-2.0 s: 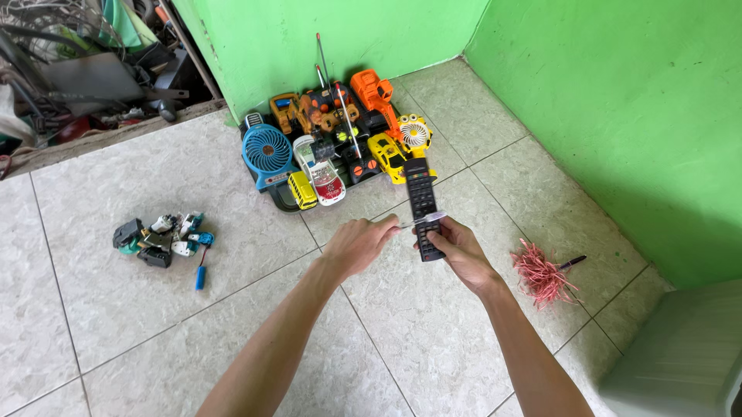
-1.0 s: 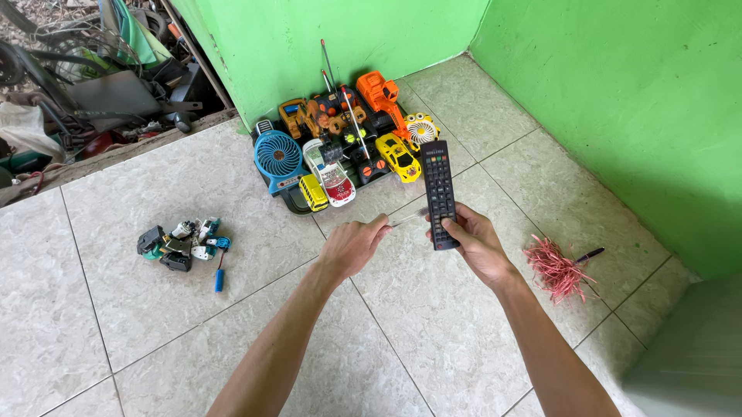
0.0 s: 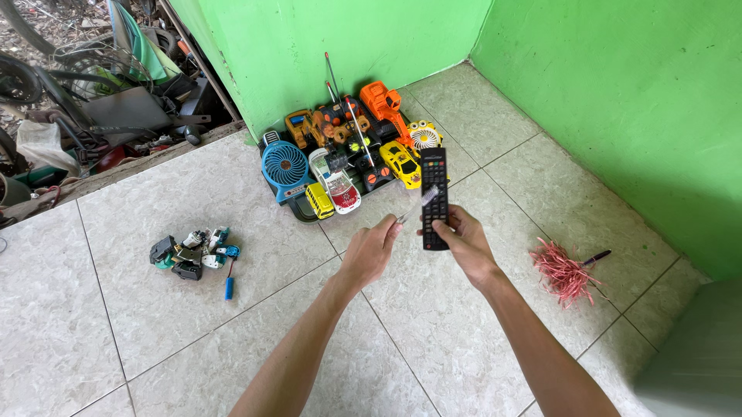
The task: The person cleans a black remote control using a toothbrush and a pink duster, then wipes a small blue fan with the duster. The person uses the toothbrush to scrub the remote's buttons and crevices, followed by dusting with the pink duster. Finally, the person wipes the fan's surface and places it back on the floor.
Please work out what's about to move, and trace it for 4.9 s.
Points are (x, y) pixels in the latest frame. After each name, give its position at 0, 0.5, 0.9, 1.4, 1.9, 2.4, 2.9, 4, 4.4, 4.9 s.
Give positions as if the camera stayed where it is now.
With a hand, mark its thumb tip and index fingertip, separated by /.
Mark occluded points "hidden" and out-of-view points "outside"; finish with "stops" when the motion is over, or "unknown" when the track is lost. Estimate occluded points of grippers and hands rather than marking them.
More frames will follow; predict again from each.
black remote control: (435, 199) (432, 210) (442, 212) (426, 223) (441, 210) (445, 210) (442, 204) (450, 206) (458, 197) (436, 202)
clear toothbrush: (412, 210) (413, 219) (405, 215) (420, 222) (415, 222) (416, 221) (426, 216) (431, 218) (429, 223) (410, 228)
left hand: (400, 228)/(399, 235) (403, 233)/(399, 235) (393, 226)/(389, 229) (409, 232)/(402, 230) (401, 234)/(395, 235) (400, 233)/(394, 233) (415, 232)/(411, 236) (424, 232)/(424, 246) (423, 238)/(419, 248) (406, 232)/(401, 241)
right hand: (433, 223)/(429, 213) (435, 233)/(433, 220) (448, 238)/(445, 225) (438, 248)/(433, 233) (446, 236)/(440, 225) (447, 233)/(440, 227) (443, 227)/(437, 218) (439, 232)/(448, 222) (448, 218)/(453, 209) (425, 228)/(433, 218)

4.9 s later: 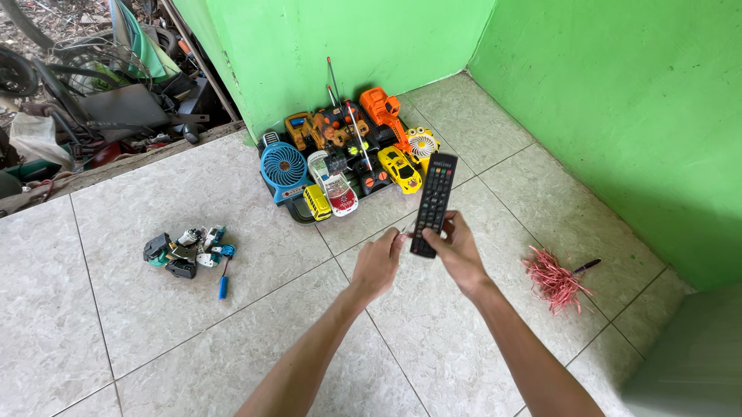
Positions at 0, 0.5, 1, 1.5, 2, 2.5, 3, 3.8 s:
black remote control: (434, 205) (436, 207) (432, 211) (435, 211) (430, 208) (383, 211) (364, 216) (338, 204)
clear toothbrush: (407, 231) (419, 218) (417, 228) (419, 230) (409, 228) (363, 220) (341, 205) (324, 211)
left hand: (404, 234)/(399, 243) (409, 233)/(406, 242) (406, 239)/(399, 247) (409, 241)/(405, 247) (400, 241)/(395, 246) (357, 234)/(352, 241) (338, 227)/(333, 214) (338, 208)/(346, 219)
right hand: (422, 230)/(430, 220) (432, 233)/(434, 220) (440, 233)/(432, 228) (437, 232)/(430, 222) (431, 227)/(424, 220) (384, 230)/(380, 220) (365, 237)/(364, 227) (358, 206)/(342, 199)

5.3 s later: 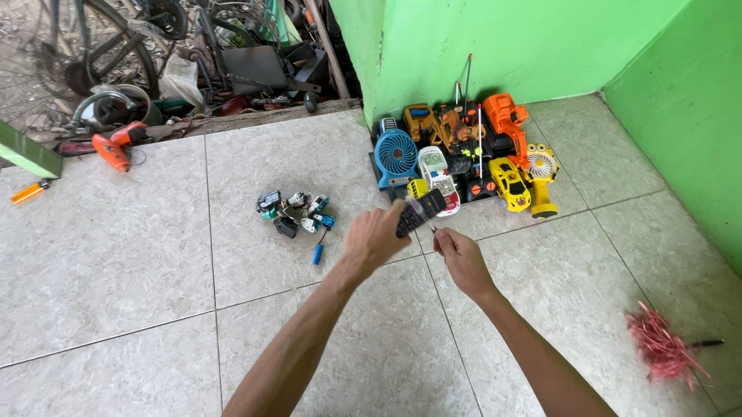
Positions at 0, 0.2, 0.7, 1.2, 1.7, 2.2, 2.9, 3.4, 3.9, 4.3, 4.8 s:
black remote control: (408, 220) (399, 213) (407, 222) (416, 226) (415, 222) (413, 221) (400, 212) stops
left hand: (402, 237)/(399, 211) (398, 235)/(389, 209) (403, 240)/(401, 212) (413, 244)/(412, 209) (409, 239)/(406, 211) (408, 238)/(406, 209) (401, 229)/(394, 201) stops

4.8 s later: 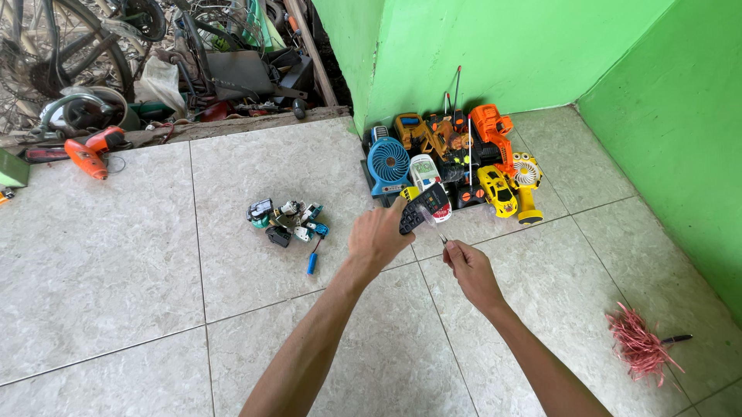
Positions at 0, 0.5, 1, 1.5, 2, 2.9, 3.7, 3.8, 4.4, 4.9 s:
black remote control: (409, 218) (407, 218) (410, 221) (415, 228) (420, 231) (409, 227) (418, 223) (424, 224) (438, 225) (445, 222)
clear toothbrush: (439, 233) (439, 235) (442, 233) (446, 233) (446, 227) (458, 216) (450, 230) (460, 233) (480, 237) (492, 240)
left hand: (407, 236)/(400, 210) (407, 237)/(398, 208) (410, 239)/(405, 214) (415, 247)/(412, 217) (419, 251)/(414, 221) (408, 238)/(402, 213) (418, 235)/(410, 210) (423, 239)/(414, 215) (439, 245)/(434, 205) (448, 235)/(441, 208)
right hand: (449, 243)/(447, 265) (451, 244)/(450, 265) (452, 244)/(450, 264) (455, 242)/(453, 264) (454, 235)/(451, 256) (469, 224)/(471, 245) (462, 238)/(467, 255) (469, 240)/(473, 258) (489, 246)/(490, 264) (502, 252)/(497, 272)

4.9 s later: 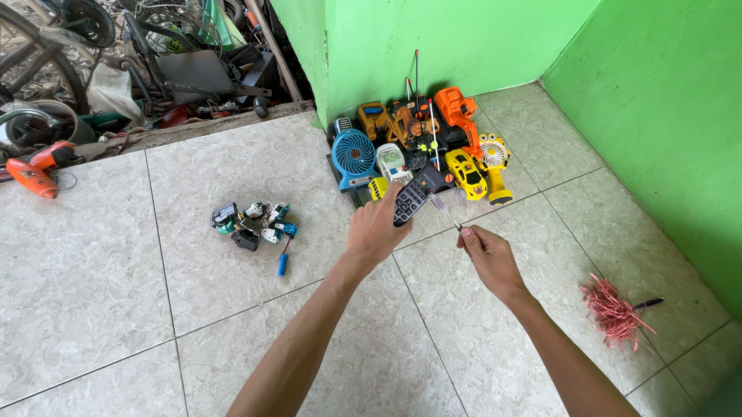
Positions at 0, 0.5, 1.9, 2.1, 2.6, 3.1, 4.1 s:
black remote control: (405, 206) (408, 214) (410, 229) (409, 228) (405, 233) stops
clear toothbrush: (453, 220) (458, 218) (455, 241) (463, 230) (459, 229) (460, 226) (444, 238)
left hand: (409, 220)/(399, 192) (417, 226)/(401, 204) (413, 241)/(405, 219) (415, 238)/(402, 217) (407, 247)/(398, 220) (398, 243)/(395, 224) (402, 251)/(400, 229)
right hand: (463, 231)/(461, 251) (468, 236)/(474, 239) (464, 255)/(472, 256) (471, 245)/(480, 248) (476, 239)/(481, 240) (481, 234)/(486, 234) (471, 239)/(464, 233)

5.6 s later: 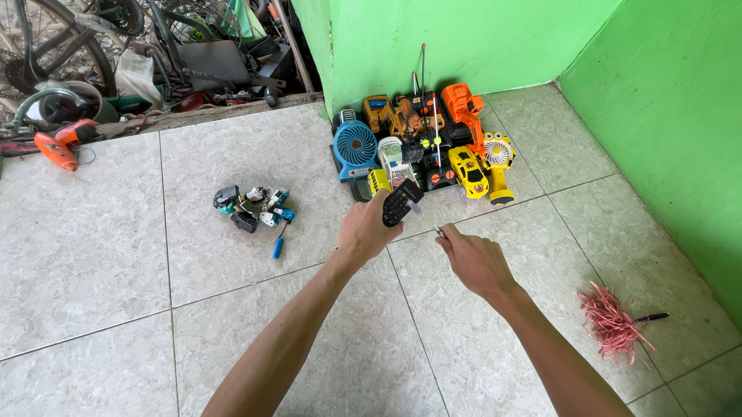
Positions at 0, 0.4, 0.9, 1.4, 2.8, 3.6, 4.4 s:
black remote control: (390, 213) (390, 213) (402, 226) (400, 218) (375, 210) (387, 213) (392, 222)
clear toothbrush: (432, 226) (432, 223) (429, 220) (433, 227) (414, 214) (413, 234) (437, 225)
left hand: (399, 225)/(388, 200) (396, 226)/(390, 197) (406, 242)/(404, 211) (404, 232)/(396, 207) (370, 224)/(368, 209) (382, 227)/(378, 214) (402, 217)/(398, 210)
right hand: (439, 240)/(450, 242) (438, 237)/(450, 239) (436, 236)/(445, 236) (438, 240)/(445, 244) (419, 228)/(426, 234) (420, 249)/(432, 250) (437, 244)/(448, 244)

